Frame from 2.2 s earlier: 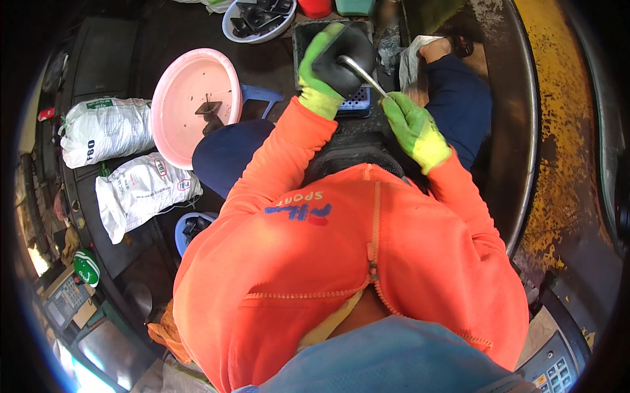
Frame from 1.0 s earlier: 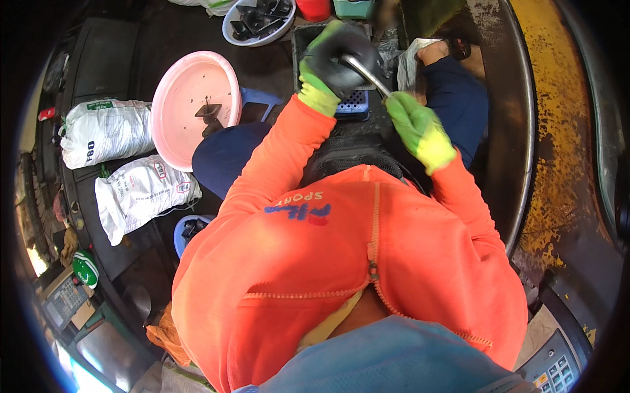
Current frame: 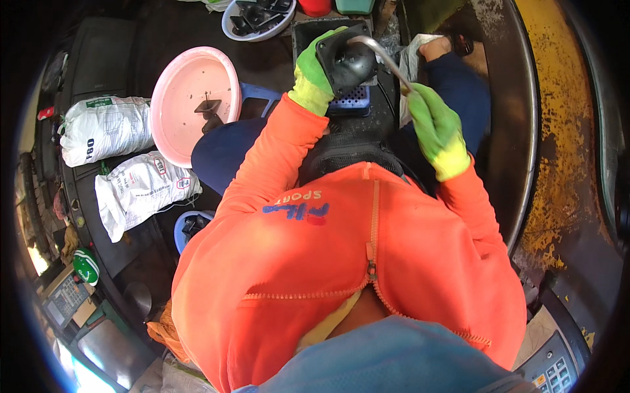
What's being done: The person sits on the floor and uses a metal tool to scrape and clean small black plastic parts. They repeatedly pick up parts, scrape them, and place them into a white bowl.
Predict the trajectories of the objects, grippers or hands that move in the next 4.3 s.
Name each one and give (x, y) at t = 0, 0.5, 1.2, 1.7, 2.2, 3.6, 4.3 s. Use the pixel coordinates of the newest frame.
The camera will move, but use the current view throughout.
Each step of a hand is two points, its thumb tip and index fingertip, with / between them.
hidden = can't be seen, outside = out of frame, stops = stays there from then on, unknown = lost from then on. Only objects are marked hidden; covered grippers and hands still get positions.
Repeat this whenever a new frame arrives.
bent metal scraping rod: (388, 61) (391, 64) (438, 51) (404, 60) (365, 77) (391, 59) (388, 62)
black plastic horn part: (346, 60) (349, 59) (337, 53) (338, 54) (341, 59) (241, 18) (239, 22)
black plastic horn part: hidden hidden hidden hidden hidden (346, 44) (337, 33)
left hand: (366, 63)/(358, 38) (368, 57)/(362, 40) (359, 54)/(352, 33) (365, 54)/(361, 37) (369, 65)/(359, 34) (341, 56)/(332, 55) (240, 24)/(229, 24)
right hand: (412, 104)/(408, 92) (409, 107)/(405, 96) (435, 111)/(429, 90) (404, 109)/(394, 95) (382, 104)/(373, 100) (398, 76)/(385, 83) (398, 80)/(384, 88)

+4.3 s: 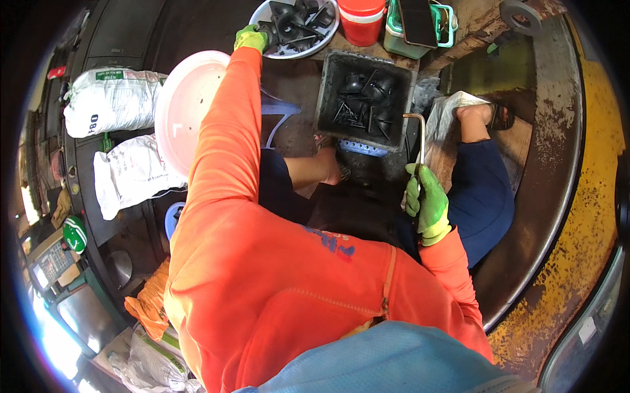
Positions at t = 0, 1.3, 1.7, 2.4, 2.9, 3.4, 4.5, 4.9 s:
bent metal scraping rod: (422, 142) (421, 104) (356, 115) (346, 113) (377, 125) (484, 168) (394, 182) (517, 241)
black plastic horn part: (377, 87) (385, 113) (336, 113) (337, 116) (341, 104) (352, 125) (378, 161) (367, 150)
left hand: (269, 31)/(257, 26) (379, 127)/(366, 96) (346, 122)/(337, 96) (346, 127)/(334, 102) (357, 100)/(356, 89) (370, 120)/(369, 99) (396, 161)/(398, 134) (395, 151)/(390, 132)
right hand: (425, 168)/(407, 170) (398, 120)/(399, 118) (368, 142)/(368, 138) (359, 141)/(362, 141) (397, 168)/(392, 164) (429, 226)/(433, 212) (408, 225)/(411, 212) (443, 273)/(440, 254)

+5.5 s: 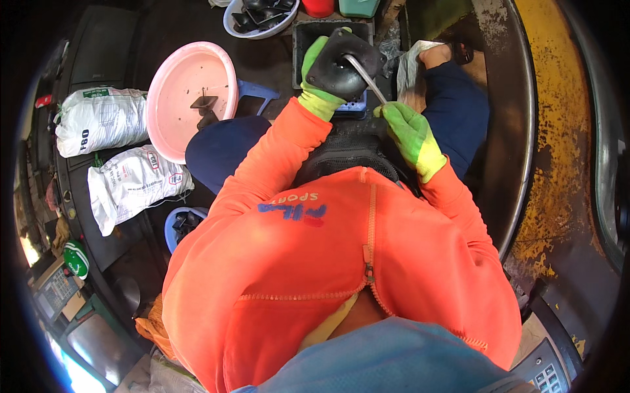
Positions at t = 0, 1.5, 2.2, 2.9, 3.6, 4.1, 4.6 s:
bent metal scraping rod: (367, 78) (433, 64) (414, 71) (371, 72) (391, 61) (348, 72) (357, 68)
black plastic horn part: (344, 65) (337, 52) (340, 53) (346, 61) (327, 58) (326, 60) (248, 24)
left hand: (369, 63)/(364, 46) (341, 42)/(345, 29) (357, 53)/(354, 36) (367, 64)/(362, 45) (329, 37)/(353, 50) (306, 34)/(318, 38) (264, 38)/(253, 32)
right hand: (386, 117)/(377, 120) (424, 119)/(415, 107) (411, 119)/(406, 107) (399, 112)/(394, 107) (391, 111)/(377, 117) (369, 98)/(359, 108) (373, 91)/(363, 98)

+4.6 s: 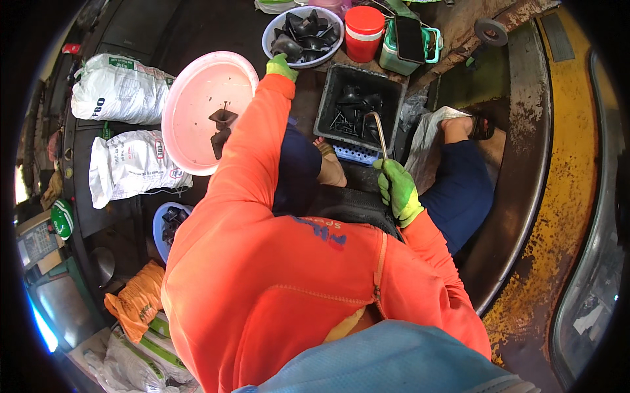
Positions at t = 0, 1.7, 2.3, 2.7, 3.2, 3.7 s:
bent metal scraping rod: (381, 136) (341, 139) (314, 136) (336, 127) (379, 138) (484, 80)
yellow sliding machine door: (569, 226) (593, 166) hidden hidden hidden hidden
left hand: (299, 68)/(289, 57) (346, 107)/(359, 106) (312, 97)/(322, 100) (343, 80)/(350, 85) (404, 86)/(409, 92) (509, 110)/(496, 126)

